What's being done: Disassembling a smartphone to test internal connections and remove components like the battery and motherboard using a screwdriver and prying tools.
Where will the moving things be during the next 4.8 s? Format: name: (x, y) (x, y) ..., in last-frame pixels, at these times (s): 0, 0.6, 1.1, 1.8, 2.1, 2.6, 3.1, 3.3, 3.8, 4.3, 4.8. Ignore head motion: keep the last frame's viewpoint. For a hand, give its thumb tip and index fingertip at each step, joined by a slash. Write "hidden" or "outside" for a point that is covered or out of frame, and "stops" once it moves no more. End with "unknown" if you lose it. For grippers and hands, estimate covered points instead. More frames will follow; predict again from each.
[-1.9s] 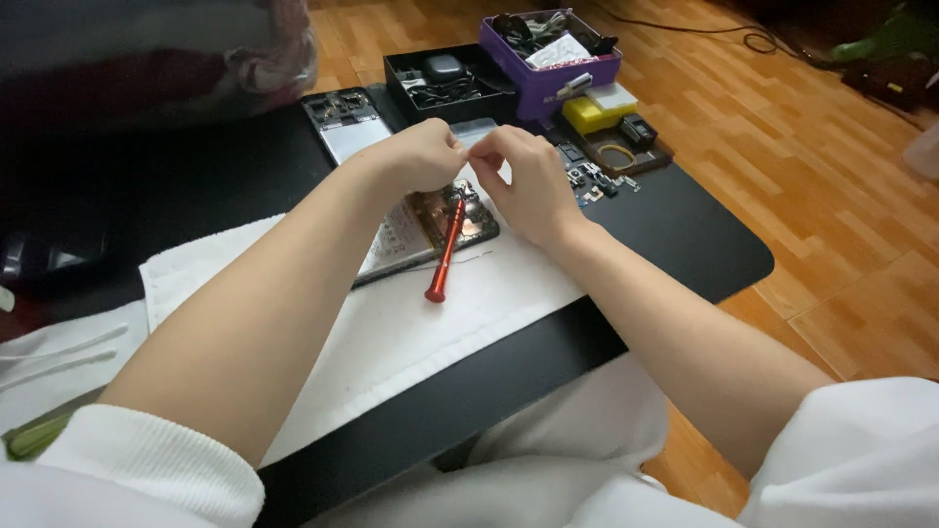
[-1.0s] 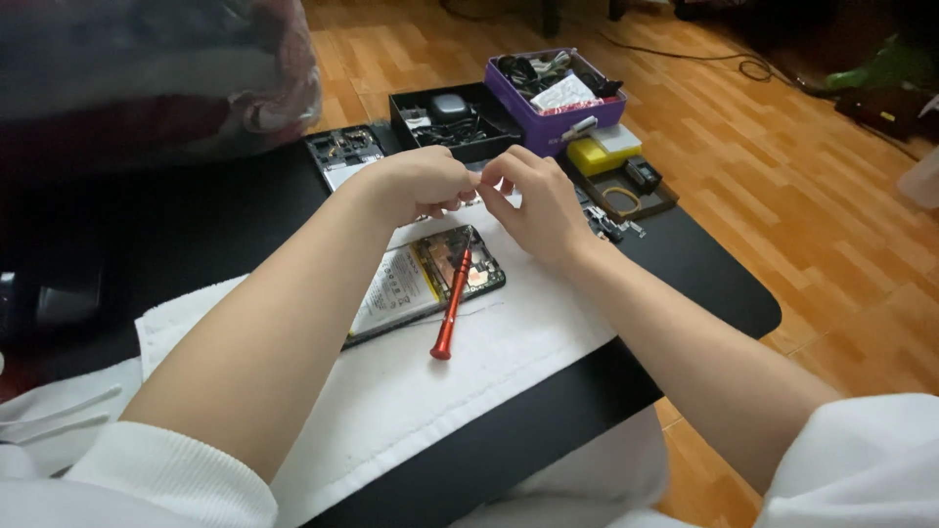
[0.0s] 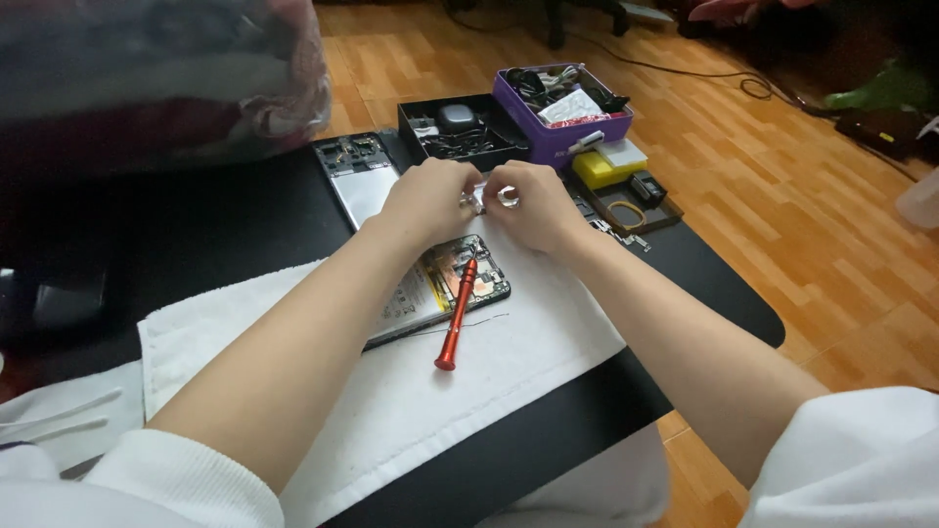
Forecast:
left hand: (473, 205)/(475, 190) (462, 193)/(468, 186) (461, 184)/(470, 179) (457, 202)/(472, 186) (459, 207)/(473, 195) (459, 198)/(459, 172) (361, 200)/(378, 185) (349, 243)/(373, 225) (331, 269)/(358, 262) (318, 269)/(348, 257) (321, 269)/(350, 256)
right hand: (489, 202)/(487, 199) (490, 202)/(480, 193) (484, 200)/(474, 188) (494, 208)/(473, 197) (496, 221)/(472, 200) (442, 250)/(401, 169) (377, 301)/(371, 265) (363, 320)/(360, 287) (361, 313)/(337, 273) (338, 366)/(317, 276) (343, 375)/(318, 281)

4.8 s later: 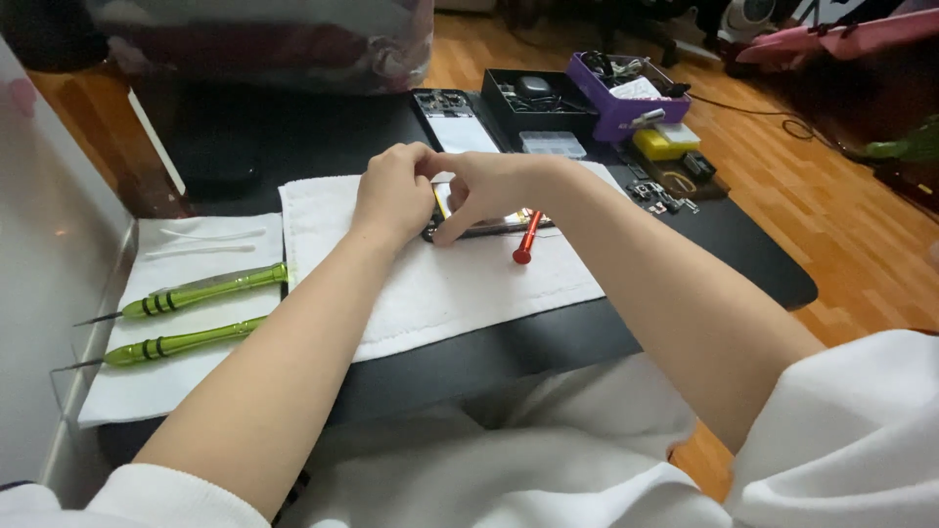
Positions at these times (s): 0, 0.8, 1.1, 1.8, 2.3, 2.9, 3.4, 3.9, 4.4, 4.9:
small black phone component: hidden hidden hidden hidden hidden (461, 158) (603, 133) (616, 165) stops
left hand: (417, 176)/(441, 170) (418, 175)/(437, 164) (421, 174)/(439, 166) (423, 168)/(442, 166) (426, 182)/(445, 163) (441, 166)/(446, 149) (449, 170)/(453, 154) (443, 174)/(452, 161) (439, 175)/(453, 162) (420, 181)/(439, 166)
right hand: (439, 245)/(419, 178) (435, 250)/(417, 177) (433, 239)/(422, 177) (418, 190)/(427, 175) (421, 173)/(432, 172) (469, 155)/(455, 143) (618, 136)/(608, 113) (633, 175)/(622, 161) (629, 177)/(627, 146) (508, 171)/(489, 152)

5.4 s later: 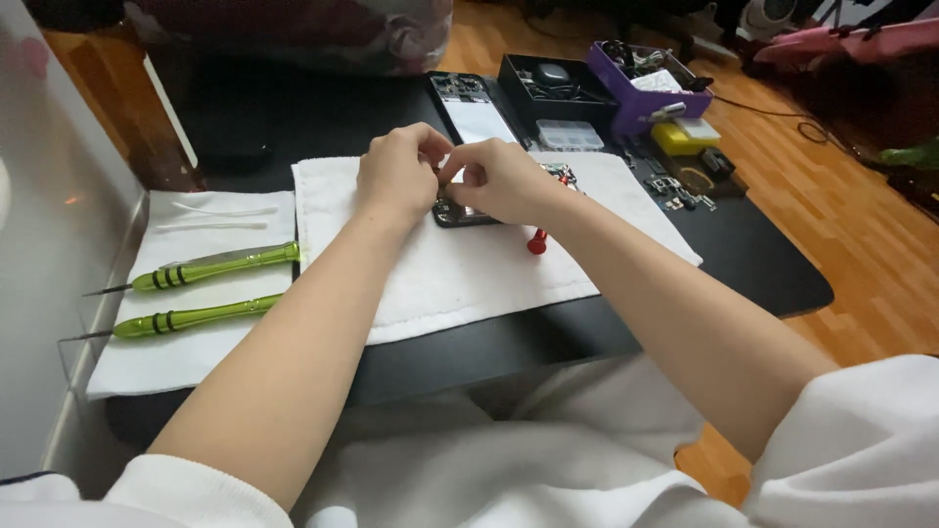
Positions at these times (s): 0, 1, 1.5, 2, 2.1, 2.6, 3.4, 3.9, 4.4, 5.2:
red screwdriver: (540, 238) (540, 238) (540, 238) (540, 238) (540, 238) (540, 238) (652, 264) (592, 225) (587, 237) (596, 188)
opened smartphone chassis: (499, 198) (499, 198) (499, 198) (499, 198) (499, 198) (499, 198) (499, 198) (499, 198) (515, 193) (516, 190)
left hand: (423, 162)/(450, 152) (430, 158)/(450, 147) (440, 158)/(454, 147) (494, 180)/(470, 160) (509, 191)/(471, 162) (508, 189)/(470, 161) (506, 188)/(469, 163) (508, 196)/(473, 169) (523, 223)/(480, 158) (513, 217)/(478, 156)
right hand: (457, 193)/(439, 182) (560, 183)/(543, 168) (609, 164)/(598, 156) (619, 183)/(611, 179) (618, 186)/(609, 181) (621, 191)/(613, 186) (648, 206)/(640, 178) (572, 139)/(549, 142) (557, 178)/(549, 156) (586, 185)/(580, 174)

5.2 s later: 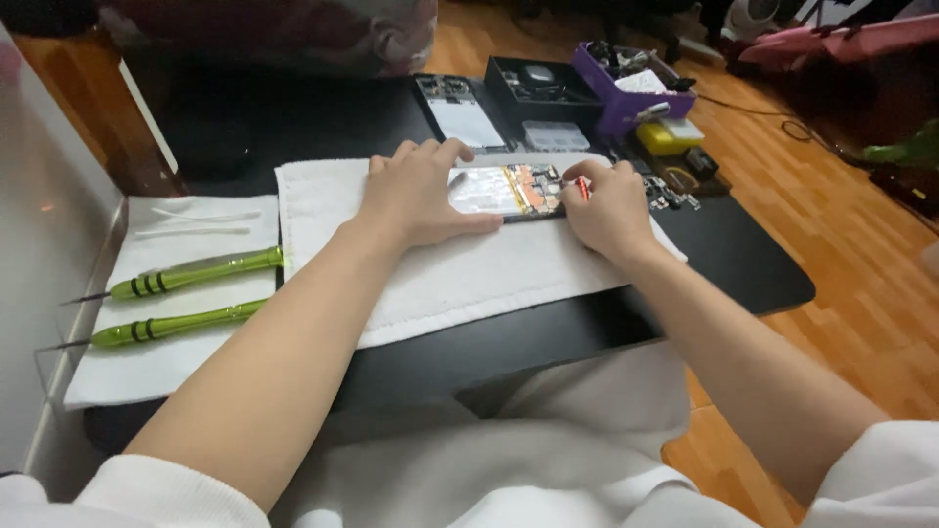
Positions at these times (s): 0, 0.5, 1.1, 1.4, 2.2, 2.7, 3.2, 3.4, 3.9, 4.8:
red screwdriver: (584, 191) (594, 208) (582, 190) (575, 177) (594, 206) (572, 129) (604, 159) (602, 160) (615, 147) (604, 151)
white phone battery with yellow edges: (487, 191) (471, 196) (518, 192) stops
left hand: (502, 220)/(467, 160) (483, 205)/(460, 160) (375, 162)/(414, 130) (404, 182)/(434, 173) (494, 206)/(463, 154) (517, 182)/(485, 164) (514, 192)/(490, 171) stops
right hand: (575, 188)/(569, 177) (582, 171)/(564, 162) (475, 201)/(476, 197) (449, 193)/(437, 189) (584, 201)/(573, 172) (560, 138)/(574, 129) (582, 129)/(589, 157) (605, 125)/(560, 151) (585, 123)/(564, 171) (564, 134)/(555, 184)

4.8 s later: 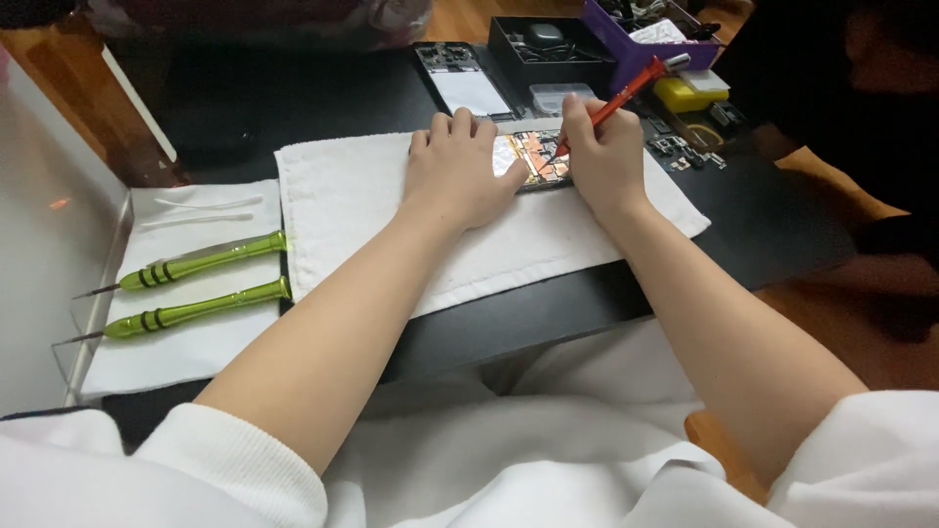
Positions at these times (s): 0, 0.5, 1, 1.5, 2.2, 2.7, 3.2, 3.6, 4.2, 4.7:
red screwdriver: (612, 107) (619, 105) (623, 114) (625, 116) (622, 116) (610, 129) stops
left hand: (525, 160)/(490, 133) (524, 157)/(494, 140) (531, 162)/(494, 137) (559, 182)/(499, 132) (545, 176)/(502, 150) (543, 172)/(509, 146) (545, 155)/(519, 144) (507, 187)/(476, 148) (461, 204)/(429, 154) (456, 207)/(430, 155)
right hand: (569, 93)/(562, 149) (566, 106)/(551, 150) (587, 94)/(555, 137) (584, 97)/(556, 134) (576, 100)/(551, 129) (571, 107)/(550, 118) stops

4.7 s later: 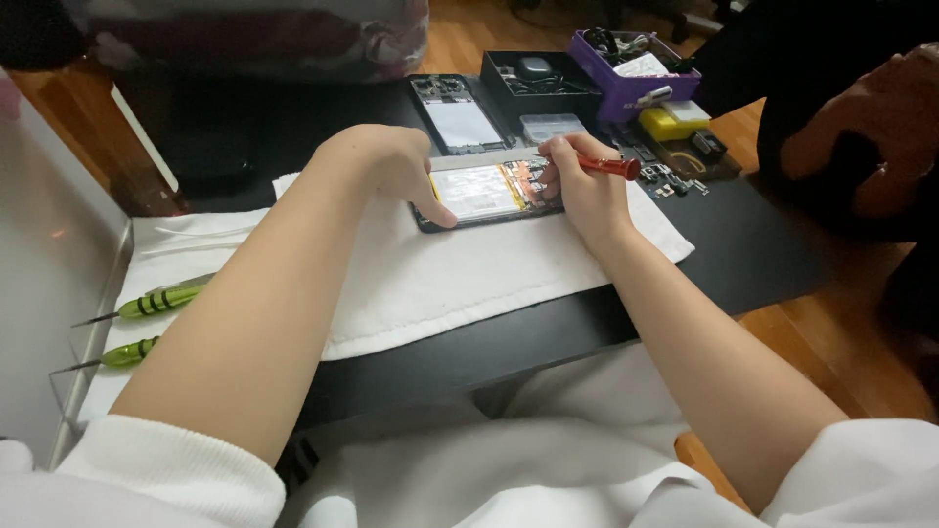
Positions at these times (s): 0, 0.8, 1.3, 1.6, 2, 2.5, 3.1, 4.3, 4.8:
white phone battery with yellow edges: (475, 192) (476, 191) (476, 192) (477, 191) (480, 191) (482, 186) (492, 183) (384, 127) (392, 128)
left hand: (449, 236)/(424, 186) (449, 237)/(415, 173) (453, 238)/(419, 158) (453, 236)/(425, 164) (452, 239)/(439, 165) (454, 234)/(446, 154) (486, 202)/(489, 163) (382, 142)/(367, 103) (381, 147)/(371, 126)
right hand: (555, 140)/(538, 152) (553, 141)/(536, 152) (553, 140)/(537, 153) (551, 141)/(536, 154) (549, 142)/(533, 152) (548, 141)/(533, 148) (549, 142)/(534, 142) (552, 136)/(551, 137) (543, 144)/(548, 147)

